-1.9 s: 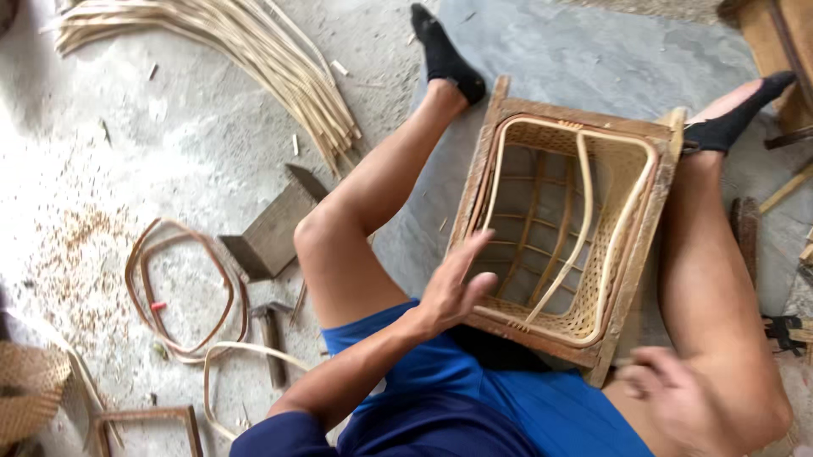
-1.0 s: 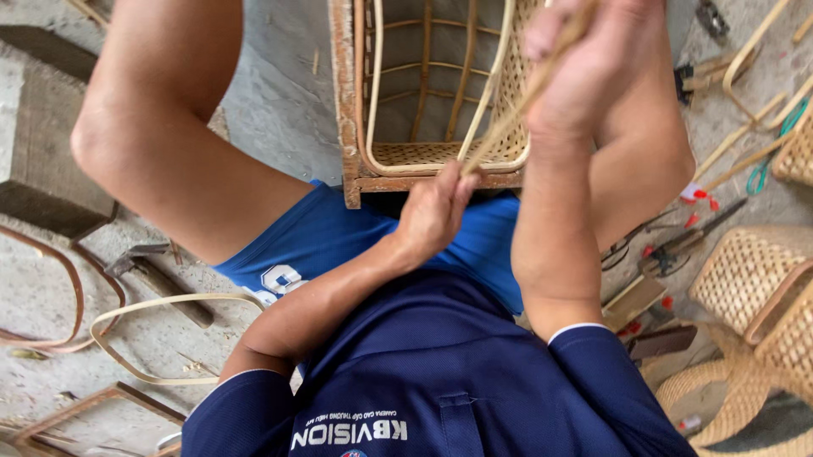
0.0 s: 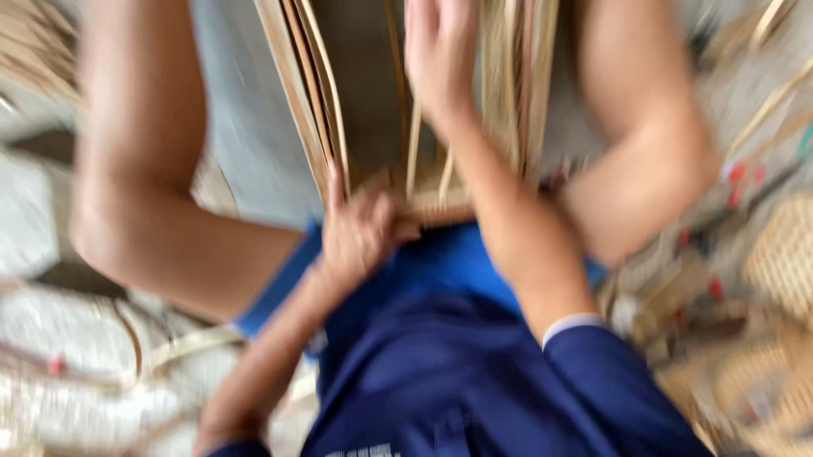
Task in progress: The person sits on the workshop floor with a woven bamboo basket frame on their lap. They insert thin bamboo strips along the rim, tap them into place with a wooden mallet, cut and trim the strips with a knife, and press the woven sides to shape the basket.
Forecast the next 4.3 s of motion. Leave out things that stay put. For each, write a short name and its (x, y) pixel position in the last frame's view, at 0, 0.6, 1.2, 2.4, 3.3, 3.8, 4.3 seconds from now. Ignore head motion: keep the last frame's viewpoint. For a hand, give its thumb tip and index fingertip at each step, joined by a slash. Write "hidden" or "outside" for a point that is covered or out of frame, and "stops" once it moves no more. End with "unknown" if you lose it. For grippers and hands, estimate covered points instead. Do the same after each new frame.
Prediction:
woven bamboo basket in wooden frame: (413, 89) (418, 99) (442, 138) (426, 79) (439, 88) (443, 80) (455, 161)
long bent bamboo strip: hidden (432, 143) (452, 172) (442, 83) stops
dark wooden mallet stick: (691, 30) (691, 30) (691, 30) (691, 30) outside outside hidden
left hand: (414, 226)/(401, 206) (427, 229)/(413, 236) (444, 250)/(430, 257) (420, 210)/(410, 212) (443, 219)/(430, 219) (441, 214)/(430, 214) (260, 214)/(287, 203)

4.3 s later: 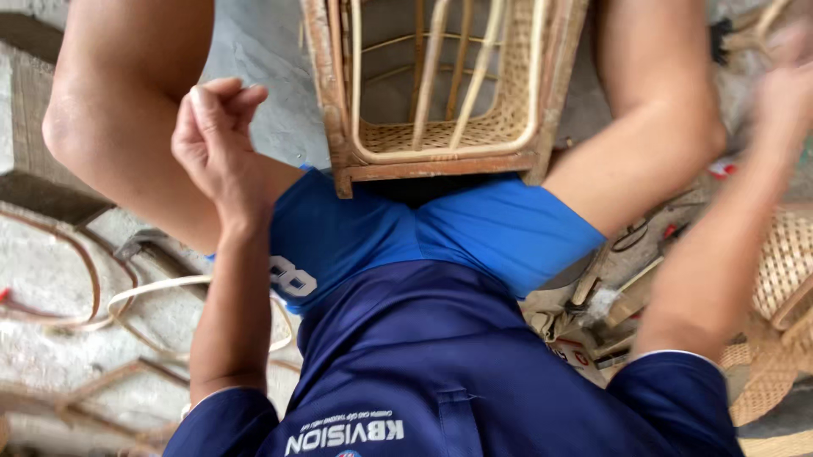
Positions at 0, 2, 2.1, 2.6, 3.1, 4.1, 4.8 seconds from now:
woven bamboo basket in wooden frame: (445, 70) outside outside (441, 27) (398, 32) (424, 110) (427, 124)
left hand: (200, 95)/(238, 90) outside outside (273, 5)/outside (382, 88)/(389, 72) (402, 196)/(401, 153) (411, 188)/(409, 153)
right hand: (779, 14)/(783, 8) outside outside (574, 121)/(585, 111) (438, 92)/(432, 77) (456, 201)/(459, 152) (453, 192)/(450, 153)

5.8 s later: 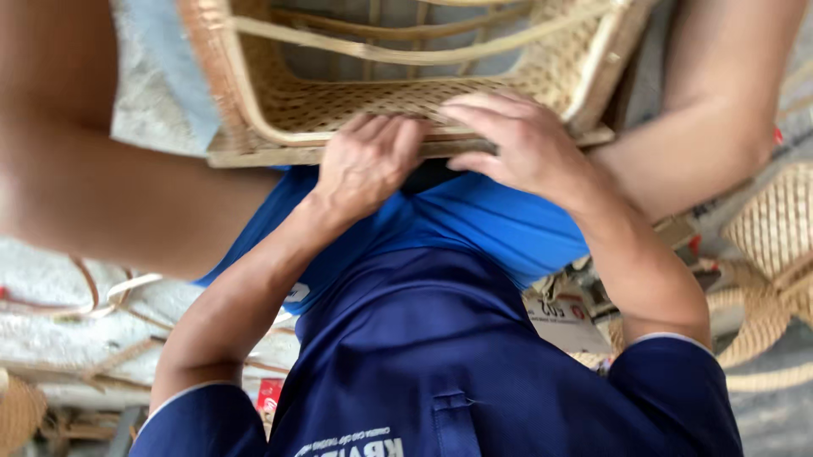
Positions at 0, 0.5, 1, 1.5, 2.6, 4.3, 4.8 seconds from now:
woven bamboo basket in wooden frame: (419, 57) outside outside (301, 17) (414, 29) outside outside
short thin bamboo strip: hidden hidden hidden outside (486, 70) (454, 2) (443, 12)
left hand: (418, 149)/(412, 137) (389, 169)/(393, 133) (357, 160)/(351, 131) (373, 171)/(369, 139) (435, 166)/(430, 135) outside unknown
right hand: (456, 170)/(449, 121) (412, 146)/(416, 149) (582, 53)/(589, 46) outside outside outside outside

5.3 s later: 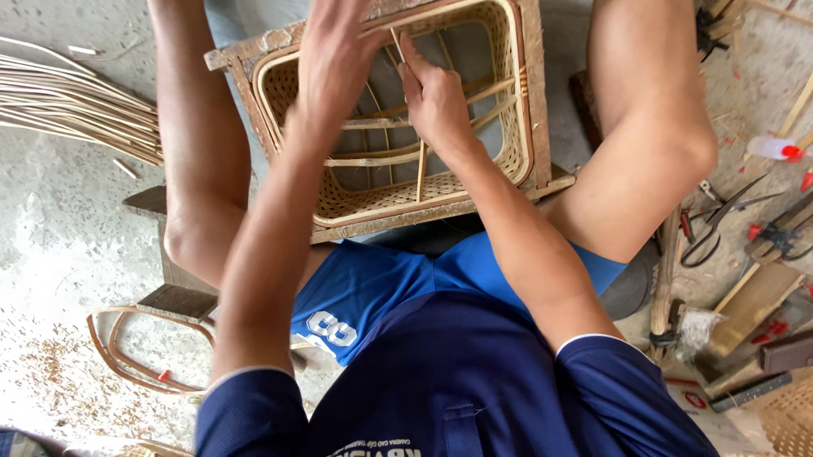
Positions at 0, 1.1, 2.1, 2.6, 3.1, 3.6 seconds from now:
woven bamboo basket in wooden frame: (391, 112) (389, 127) (381, 130) (376, 130) (374, 131) (340, 127)
short thin bamboo strip: (418, 121) (422, 135) (411, 141) (403, 139) (401, 143) (388, 162)
left hand: (391, 29)/outside outside/(381, 20) (317, 28)/(336, 46) (309, 31)/(329, 46) (296, 38)/(317, 49) (275, 68)/(290, 79)
right hand: (400, 61)/(401, 24) (396, 46)/(395, 39) (382, 73)/(393, 64) (372, 65)/(380, 65) (371, 76)/(381, 71) (371, 88)/(381, 68)

